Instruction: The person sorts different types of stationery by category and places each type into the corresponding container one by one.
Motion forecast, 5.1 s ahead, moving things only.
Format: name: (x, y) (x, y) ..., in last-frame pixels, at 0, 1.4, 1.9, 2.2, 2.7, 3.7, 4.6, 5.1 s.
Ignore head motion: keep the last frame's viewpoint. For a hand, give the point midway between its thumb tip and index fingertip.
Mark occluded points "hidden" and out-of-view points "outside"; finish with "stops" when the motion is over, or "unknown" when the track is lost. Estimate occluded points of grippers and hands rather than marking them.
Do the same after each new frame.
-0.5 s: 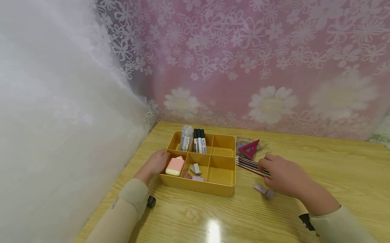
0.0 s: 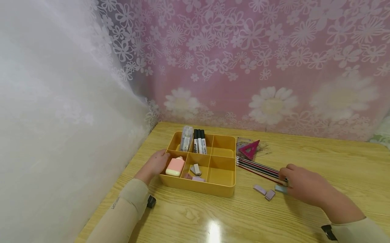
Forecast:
white eraser: hidden (283, 184) (255, 176) (236, 172) (208, 173) (198, 176) stops
right hand: (285, 186) (284, 185) (256, 177) (237, 175) (211, 175) (218, 170) (253, 178) (258, 185)

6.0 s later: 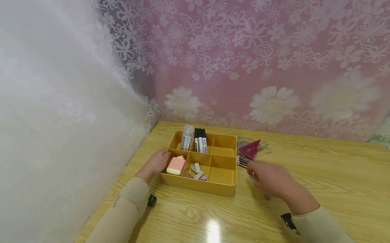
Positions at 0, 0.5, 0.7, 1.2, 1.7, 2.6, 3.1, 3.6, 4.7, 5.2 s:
long purple eraser: (254, 177) (234, 173) (224, 173) (198, 175) (200, 178) stops
short purple eraser: (268, 197) (268, 197) (268, 197) (268, 197) (268, 197) (268, 197) (268, 197) (268, 195) (250, 171) (224, 166)
right hand: (253, 177) (234, 173) (225, 174) (203, 175) (207, 171) (251, 174) (268, 187) (272, 194) (252, 173) (227, 169)

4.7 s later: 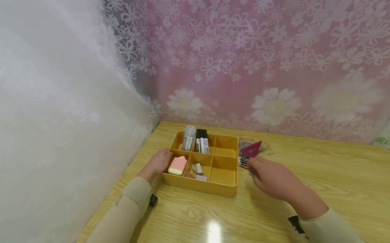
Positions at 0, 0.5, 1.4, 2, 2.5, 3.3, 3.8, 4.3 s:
short purple eraser: (252, 172) (226, 167) (204, 178) stops
light blue eraser: (283, 190) (283, 190) (283, 190) (283, 190) (283, 190) (280, 188) (278, 187) (254, 175)
right hand: (254, 173) (228, 170) (207, 169) (250, 169) (279, 185) (279, 186) (280, 186) (257, 177)

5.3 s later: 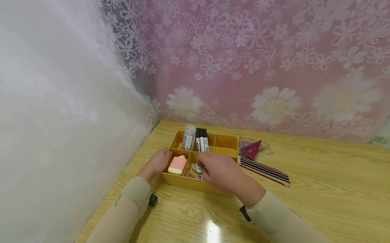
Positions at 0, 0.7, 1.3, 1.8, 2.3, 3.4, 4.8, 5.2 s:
light blue eraser: (200, 169) (201, 177) stops
bunch of pencils: (264, 171) (264, 171) (256, 168) (266, 178) (278, 183) (276, 173) stops
red pencil: hidden hidden hidden hidden hidden (253, 147) (218, 138) (218, 138)
right hand: (206, 169) (240, 160) (263, 170) (272, 175) (276, 173) (255, 138) (236, 133) (261, 142)

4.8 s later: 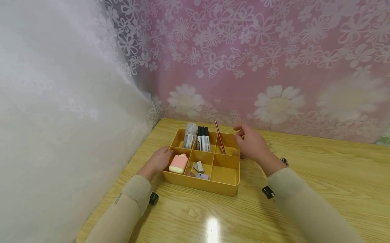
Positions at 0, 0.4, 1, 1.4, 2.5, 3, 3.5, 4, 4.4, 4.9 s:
red pencil: hidden (285, 185) (285, 185) (288, 187) (265, 144) (245, 133) (222, 139) stops
right hand: (239, 132) (264, 142) (293, 168) (295, 174) (268, 131) (250, 121) (251, 128) (270, 145) (285, 161) (289, 173)

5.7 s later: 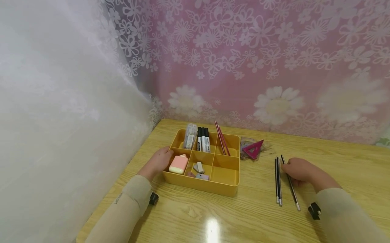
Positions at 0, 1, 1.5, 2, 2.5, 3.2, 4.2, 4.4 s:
black pencil: (290, 182) (251, 129) (234, 138) (231, 137) stops
dark striped pencil: (280, 182) (280, 182) (280, 182) (280, 182) (280, 182) (280, 182) (287, 173) (270, 155)
right hand: (287, 170) (255, 125) (238, 133) (241, 130) (257, 139) (282, 163) (285, 162) (271, 146)

